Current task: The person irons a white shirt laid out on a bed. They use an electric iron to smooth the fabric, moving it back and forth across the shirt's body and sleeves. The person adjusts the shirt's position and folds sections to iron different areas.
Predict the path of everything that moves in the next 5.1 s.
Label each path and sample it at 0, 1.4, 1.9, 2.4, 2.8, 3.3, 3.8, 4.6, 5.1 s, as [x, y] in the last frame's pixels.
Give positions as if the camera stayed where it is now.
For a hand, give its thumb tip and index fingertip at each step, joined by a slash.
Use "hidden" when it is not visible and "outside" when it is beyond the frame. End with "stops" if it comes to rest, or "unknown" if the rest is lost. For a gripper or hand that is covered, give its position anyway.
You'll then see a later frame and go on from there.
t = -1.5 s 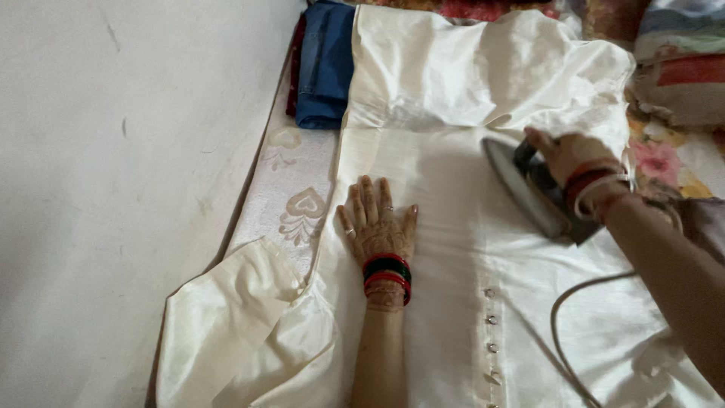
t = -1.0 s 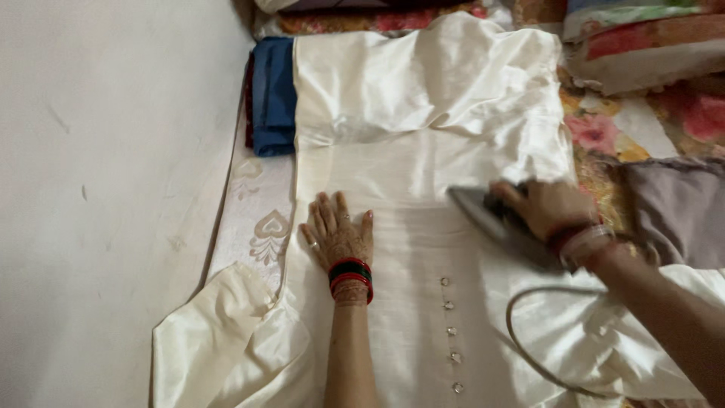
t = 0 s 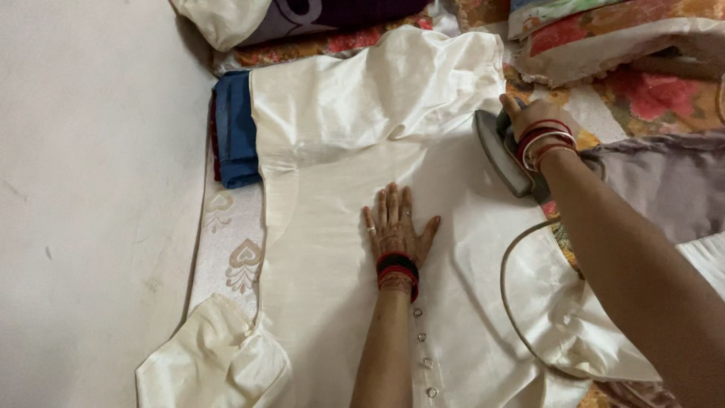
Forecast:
black electric iron: [510, 153] [421, 205] [397, 231] [355, 170] [312, 226] [284, 232] [422, 166] [519, 204] [552, 211]
left hand: [440, 219]/[404, 186] [380, 211]/[351, 183] [344, 232]/[317, 199] [293, 228]/[270, 218] [256, 235]/[238, 230] [245, 236]/[221, 230] [314, 223]/[279, 210] [338, 231]/[302, 219] [418, 212]/[388, 186]
right hand: [501, 97]/[529, 128] [393, 197]/[400, 184] [378, 225]/[387, 215] [322, 141]/[360, 148] [283, 221]/[314, 213] [257, 230]/[278, 216] [390, 113]/[431, 127] [514, 151]/[542, 177] [553, 161]/[573, 187]

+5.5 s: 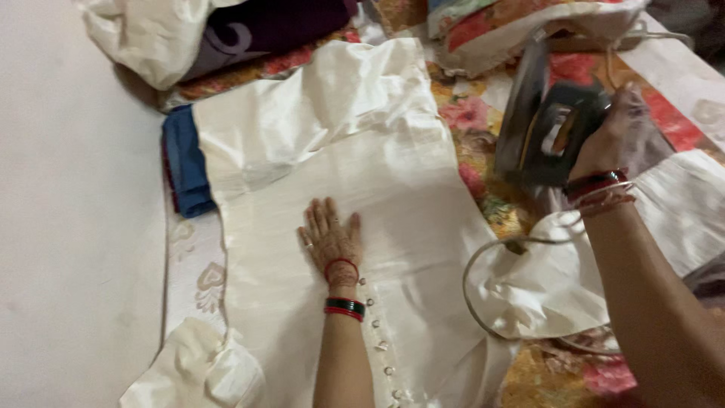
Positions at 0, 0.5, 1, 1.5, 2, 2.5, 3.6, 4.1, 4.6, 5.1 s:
black electric iron: [549, 122] [614, 152] [597, 153] [597, 149] [597, 152] [596, 155] [582, 164] stops
white satin shirt: [346, 232] [346, 232] [346, 232] [346, 232] [346, 232] [346, 232] [346, 232] [346, 232] [349, 248] [340, 273]
left hand: [355, 216]/[325, 197] [355, 218]/[326, 198] [355, 216]/[326, 196] [353, 217]/[323, 198] [353, 216]/[324, 198] [351, 218]/[323, 199] [350, 225]/[321, 206] [263, 315]/[229, 299] [241, 329]/[227, 326] outside/[301, 379]
right hand: [635, 87]/[584, 115] [694, 152]/[643, 162] [688, 171]/[641, 148] [593, 177]/[609, 159] [591, 170]/[608, 174] [594, 171]/[607, 171] [588, 205]/[623, 194] [440, 307]/[449, 278] [461, 232]/[484, 230] [488, 407]/[453, 364]

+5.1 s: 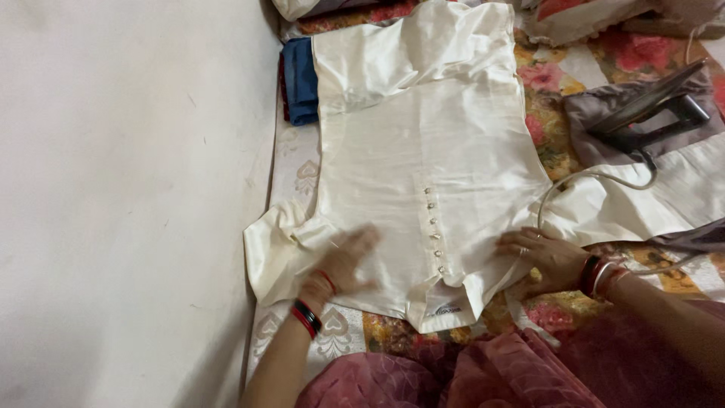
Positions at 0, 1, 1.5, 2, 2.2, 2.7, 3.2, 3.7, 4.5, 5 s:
white satin shirt: [425, 159] [435, 180] [439, 198] [434, 196] [434, 195] [438, 206] [437, 206] [441, 207] [435, 198] [430, 198]
left hand: [384, 285]/[379, 232] [374, 307]/[396, 313] [384, 249]/[384, 241] [337, 203]/[320, 211] [330, 200]/[315, 191] [327, 240]/[334, 226] [335, 228]/[318, 230] [328, 215]/[318, 220] [328, 170]/[314, 153] [324, 169]/[312, 149]
right hand: [517, 286]/[496, 250] [548, 319]/[521, 309] [508, 259]/[498, 240] [519, 177]/[550, 172] [537, 174]/[552, 155] [548, 223]/[539, 201] [542, 205]/[562, 190] [543, 191]/[558, 190] [532, 143]/[546, 127] [524, 141]/[530, 122]

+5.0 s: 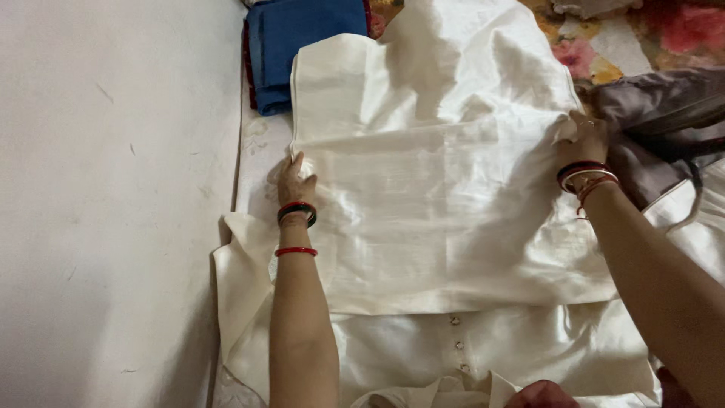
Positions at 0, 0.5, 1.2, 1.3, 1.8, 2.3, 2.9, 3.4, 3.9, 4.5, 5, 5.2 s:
black electric iron: [685, 125] [685, 125] [685, 125] [685, 125] [685, 125] outside outside outside outside [660, 117] [656, 114] [651, 132]
left hand: [315, 174]/[300, 148] [379, 187]/[364, 160] [359, 166]/[336, 143] [382, 172]/[359, 147] [406, 207]/[381, 178] [406, 206]/[384, 179] [406, 204]/[384, 179] stops
right hand: [563, 135]/[574, 112] [488, 179]/[492, 143] [499, 143]/[515, 111] [502, 171]/[503, 133] [695, 169]/[721, 169] outside outside outside outside [664, 92]/[678, 111] [660, 88]/[678, 101] [653, 112]/[667, 135]

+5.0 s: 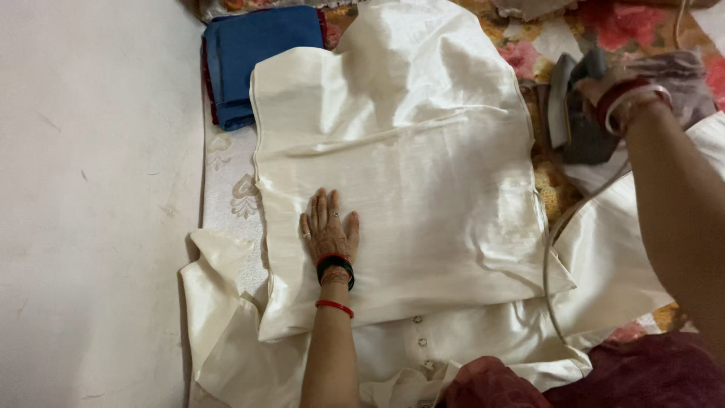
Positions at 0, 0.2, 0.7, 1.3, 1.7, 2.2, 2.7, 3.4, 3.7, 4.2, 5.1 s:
black electric iron: [580, 108] [576, 124] [571, 127] [496, 157] [414, 180] [409, 234] [373, 222] [338, 188] [310, 207] [293, 222] [275, 219]
left hand: [354, 212]/[333, 189] [353, 211]/[332, 189] [353, 213]/[332, 190] [467, 307]/[465, 264] [448, 351]/[456, 301] [439, 366]/[452, 311] [389, 270]/[384, 253] [325, 245]/[285, 230] [316, 246]/[272, 241] [303, 242]/[261, 242] [302, 245]/[259, 245]
right hand: [578, 84]/[597, 95] [574, 106]/[590, 126] [569, 109]/[594, 98] [485, 134]/[514, 140] [398, 167]/[427, 160] [400, 239]/[420, 214] [363, 227]/[392, 205] [327, 189]/[359, 176] [297, 204]/[326, 189] [279, 224]/[306, 199] [264, 220]/[296, 202]

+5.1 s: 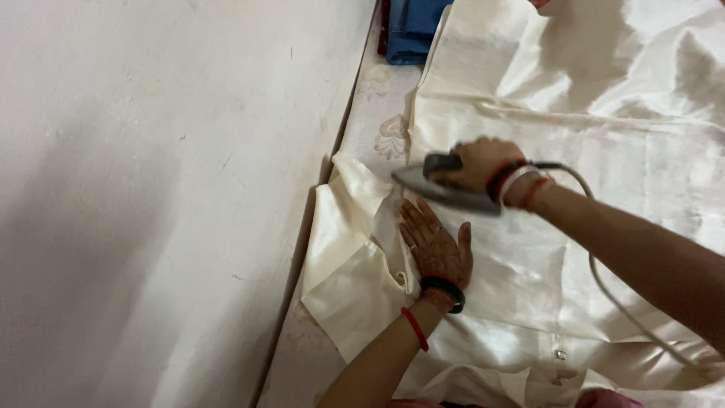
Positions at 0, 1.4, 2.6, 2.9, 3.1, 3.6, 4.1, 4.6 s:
black electric iron: [446, 181] [513, 205] [665, 179] [632, 247] [657, 235] [718, 254] outside [666, 225]
left hand: [467, 221]/[417, 200] [469, 196]/[446, 171] [564, 218]/[548, 182] [563, 218]/[547, 183] [562, 215]/[550, 181] [562, 220]/[550, 183] [566, 219]/[548, 182] [615, 294]/[624, 253]
right hand: [436, 178]/[469, 173] [500, 189]/[533, 194] [657, 153]/[694, 170] [631, 224]/[661, 235] [657, 210]/[686, 227] [692, 231]/[722, 248] outside [707, 179]/[682, 213]

